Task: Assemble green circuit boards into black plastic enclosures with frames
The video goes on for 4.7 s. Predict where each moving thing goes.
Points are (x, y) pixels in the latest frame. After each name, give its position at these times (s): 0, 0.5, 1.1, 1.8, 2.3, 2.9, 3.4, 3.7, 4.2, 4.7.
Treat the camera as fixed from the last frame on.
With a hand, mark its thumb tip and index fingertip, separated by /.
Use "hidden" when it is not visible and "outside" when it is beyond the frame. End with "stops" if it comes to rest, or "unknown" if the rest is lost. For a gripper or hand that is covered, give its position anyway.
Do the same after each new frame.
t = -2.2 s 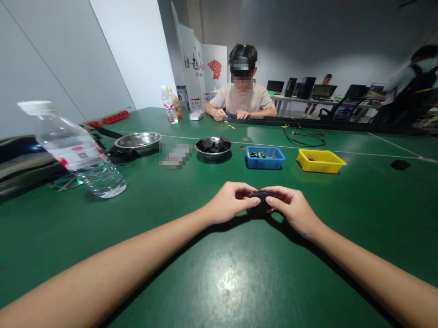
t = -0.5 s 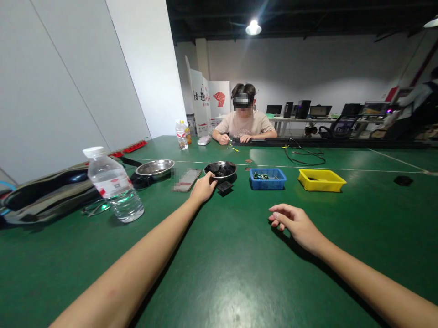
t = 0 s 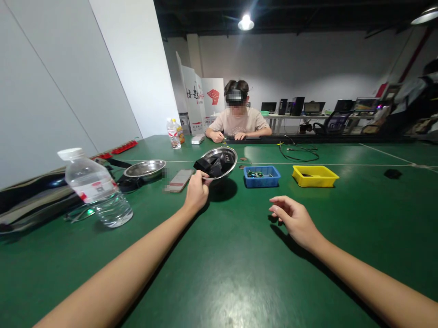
steel bowl of black enclosures: (216, 164) (269, 202) (276, 215) (272, 211) (272, 205) (274, 212) (272, 212) (273, 211) (273, 210) (266, 194)
black plastic enclosure with holes: hidden hidden hidden hidden hidden hidden hidden hidden (289, 205) (304, 194)
left hand: (205, 181)/(207, 179) (240, 208)/(246, 208) (248, 212)/(252, 216) (247, 212)/(250, 214) (243, 209)/(249, 210) (246, 212)/(250, 215) (246, 212)/(250, 216) (248, 212)/(251, 216) (248, 213)/(251, 214) (239, 203)/(244, 201)
right hand: (271, 206)/(269, 204) (288, 200)/(283, 197) (279, 215)/(271, 203) (274, 232)/(272, 223) (292, 196)/(285, 186) (278, 204)/(276, 204) (269, 229)/(265, 202) (276, 223)/(269, 205) (279, 206)/(275, 197) (302, 192)/(304, 183)

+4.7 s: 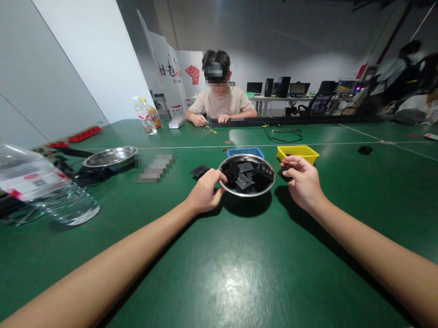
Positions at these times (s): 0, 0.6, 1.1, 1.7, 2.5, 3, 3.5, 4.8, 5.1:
steel bowl of black enclosures: (247, 176) (186, 149) (192, 156) stops
black plastic enclosure with holes: (285, 173) (260, 192) (256, 204) (252, 200) (247, 194) (228, 177) stops
left hand: (221, 187)/(225, 185) (183, 164)/(181, 161) (183, 165)/(187, 162) (255, 211)/(255, 196) (248, 203)/(246, 190) (231, 184)/(228, 175) stops
right hand: (284, 172)/(285, 162) (257, 189)/(261, 186) (251, 200)/(255, 197) (251, 196)/(254, 189) (250, 201)/(248, 189) (252, 210)/(250, 211) stops

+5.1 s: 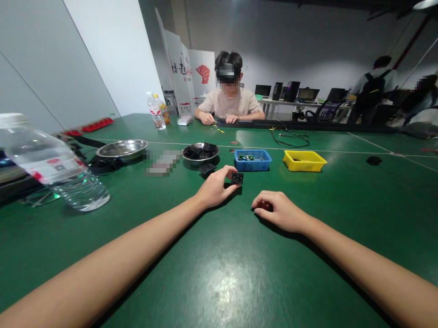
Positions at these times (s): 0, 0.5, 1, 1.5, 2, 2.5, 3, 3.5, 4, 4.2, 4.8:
black plastic enclosure with holes: (237, 179) (237, 179) (237, 178) (237, 178) (237, 178) (235, 178) (234, 181) (235, 179) (236, 178) (236, 179) (236, 188)
left hand: (238, 186)/(237, 175) (238, 185)/(238, 175) (238, 186)/(238, 175) (238, 186)/(238, 174) (238, 185)/(238, 174) (237, 185)/(233, 178) (236, 186)/(235, 178) (231, 185)/(236, 175) (230, 185)/(235, 175) (232, 185)/(235, 175) (235, 195)/(235, 187)
right hand: (257, 212)/(254, 211) (257, 211)/(254, 212) (256, 211)/(254, 212) (257, 212)/(254, 212) (257, 212)/(254, 212) (257, 211)/(254, 212) (257, 212)/(254, 212) (257, 211)/(254, 212) (257, 212)/(254, 212) (257, 211)/(254, 211) (261, 198)/(256, 191)

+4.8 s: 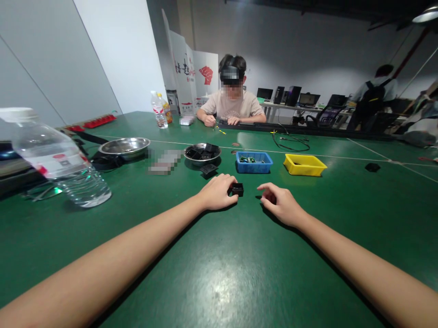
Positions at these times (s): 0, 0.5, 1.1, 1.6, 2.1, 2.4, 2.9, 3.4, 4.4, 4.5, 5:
blue tray of circuit boards: (254, 162) (252, 162) (264, 173) (266, 178) (267, 183) (270, 187) (270, 187) (270, 187) (271, 187) (272, 188) (267, 183)
green circuit board: hidden hidden hidden hidden hidden hidden hidden hidden (268, 187) (269, 188) (279, 184)
left hand: (236, 196)/(236, 189) (238, 197)/(236, 190) (233, 192)/(231, 184) (242, 192)/(249, 187) (245, 195)/(246, 197) (248, 198)/(249, 200) (249, 199)/(249, 200) (248, 199)/(249, 200) (251, 199)/(250, 200) (251, 200)/(251, 200) (247, 195)/(248, 197)
right hand: (262, 200)/(256, 193) (262, 175)/(260, 164) (273, 183)/(273, 183) (275, 193)/(277, 194) (288, 188)/(287, 191) (282, 192)/(280, 188) (284, 190)/(283, 192) (279, 194)/(277, 193) (275, 197)/(273, 196) (276, 197)/(274, 199) (281, 183)/(281, 176)

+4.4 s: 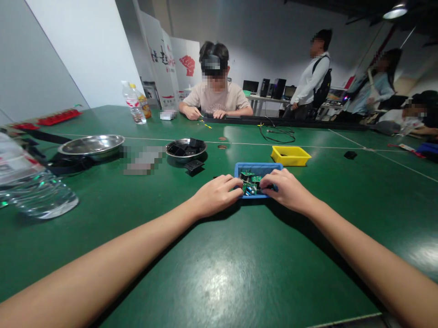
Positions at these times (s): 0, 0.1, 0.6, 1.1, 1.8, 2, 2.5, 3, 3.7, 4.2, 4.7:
blue tray of circuit boards: (259, 180) (259, 181) (254, 177) (251, 174) (243, 167) (244, 165) (249, 162) (248, 154) stops
green circuit board: (256, 180) (257, 181) (266, 177) (264, 177) (241, 198) (234, 194) (234, 194) (234, 194) (234, 194) (233, 192) (234, 187)
left hand: (239, 194)/(239, 195) (239, 195)/(239, 195) (235, 191)/(236, 192) (236, 188)/(235, 190) (228, 180)/(229, 182) (228, 179)/(228, 181) (228, 177)/(226, 163) (236, 196)/(231, 182) (234, 200)/(232, 193) (232, 196)/(231, 190) (232, 197)/(231, 186)
right hand: (263, 191)/(261, 190) (264, 190)/(263, 192) (268, 176)/(269, 169) (266, 178)/(265, 172) (246, 198)/(245, 198) (251, 190)/(249, 185) (261, 174)/(259, 174) (256, 160)/(255, 159) (246, 172)/(247, 175) (237, 198)/(237, 197) (244, 194)/(241, 197)

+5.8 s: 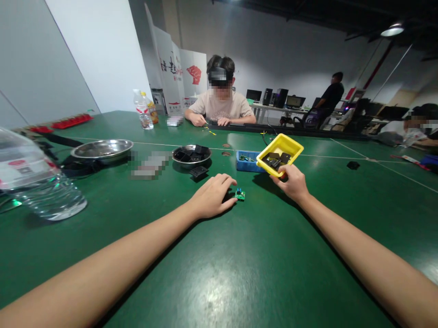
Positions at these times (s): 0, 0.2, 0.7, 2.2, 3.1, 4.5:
yellow tray of black frames: (280, 156) (258, 164) (252, 167) (241, 173) (247, 169) (292, 166)
flat black plastic frame: hidden hidden hidden hidden (239, 179) (231, 176)
left hand: (236, 200)/(236, 188) (239, 197)/(241, 181) (240, 195)/(245, 188) (244, 187)/(237, 188) (236, 181)/(240, 179) (231, 176)/(221, 172)
right hand: (272, 176)/(277, 176) (259, 187)/(263, 188) (251, 195)/(253, 195) (245, 200)/(246, 199) (248, 197)/(250, 194) (280, 171)/(281, 163)

